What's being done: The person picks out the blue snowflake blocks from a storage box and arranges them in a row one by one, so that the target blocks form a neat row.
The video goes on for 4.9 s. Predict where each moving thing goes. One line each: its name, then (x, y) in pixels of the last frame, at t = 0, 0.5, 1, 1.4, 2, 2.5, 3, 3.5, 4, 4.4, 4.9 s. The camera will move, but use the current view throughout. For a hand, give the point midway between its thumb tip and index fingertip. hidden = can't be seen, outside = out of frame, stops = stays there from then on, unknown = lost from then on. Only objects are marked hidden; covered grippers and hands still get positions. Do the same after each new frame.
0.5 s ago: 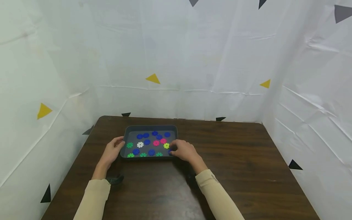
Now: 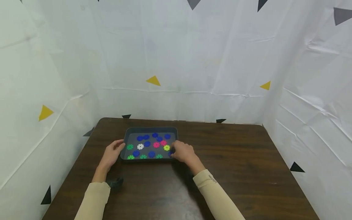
blue snowflake block: (171, 154) (171, 154) (171, 154) (171, 154) (176, 147) (186, 143) (186, 145) (187, 146) (186, 146) (186, 146) hidden
right hand: (172, 151) (172, 151) (173, 150) (173, 149) (179, 143) (189, 140) (190, 141) (190, 142) (190, 137) (180, 132) (173, 134)

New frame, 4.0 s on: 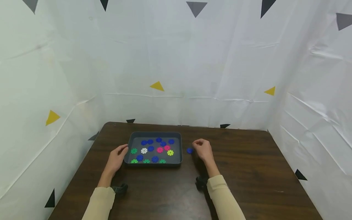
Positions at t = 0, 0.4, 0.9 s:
right hand: (193, 141) (183, 137) (176, 138)

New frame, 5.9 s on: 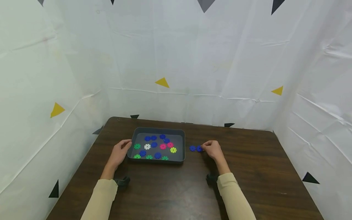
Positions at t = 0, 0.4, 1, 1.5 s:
right hand: (203, 145) (203, 145) (202, 142) (190, 136)

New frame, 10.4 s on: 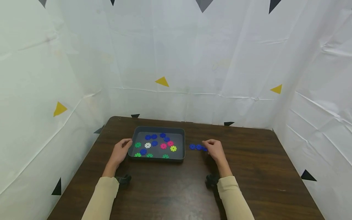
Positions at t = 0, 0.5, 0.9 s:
right hand: (203, 141) (193, 139) (179, 139)

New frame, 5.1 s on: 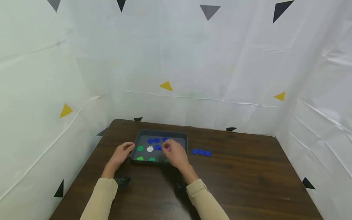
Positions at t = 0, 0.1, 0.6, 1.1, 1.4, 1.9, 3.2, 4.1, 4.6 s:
blue snowflake block: (159, 148) (162, 148) (178, 141) (193, 142) (202, 144) (214, 149) (214, 154) stops
right hand: (165, 146) (167, 146) (182, 140) (197, 141) (205, 142) (216, 147) (217, 151) (207, 148) (191, 143)

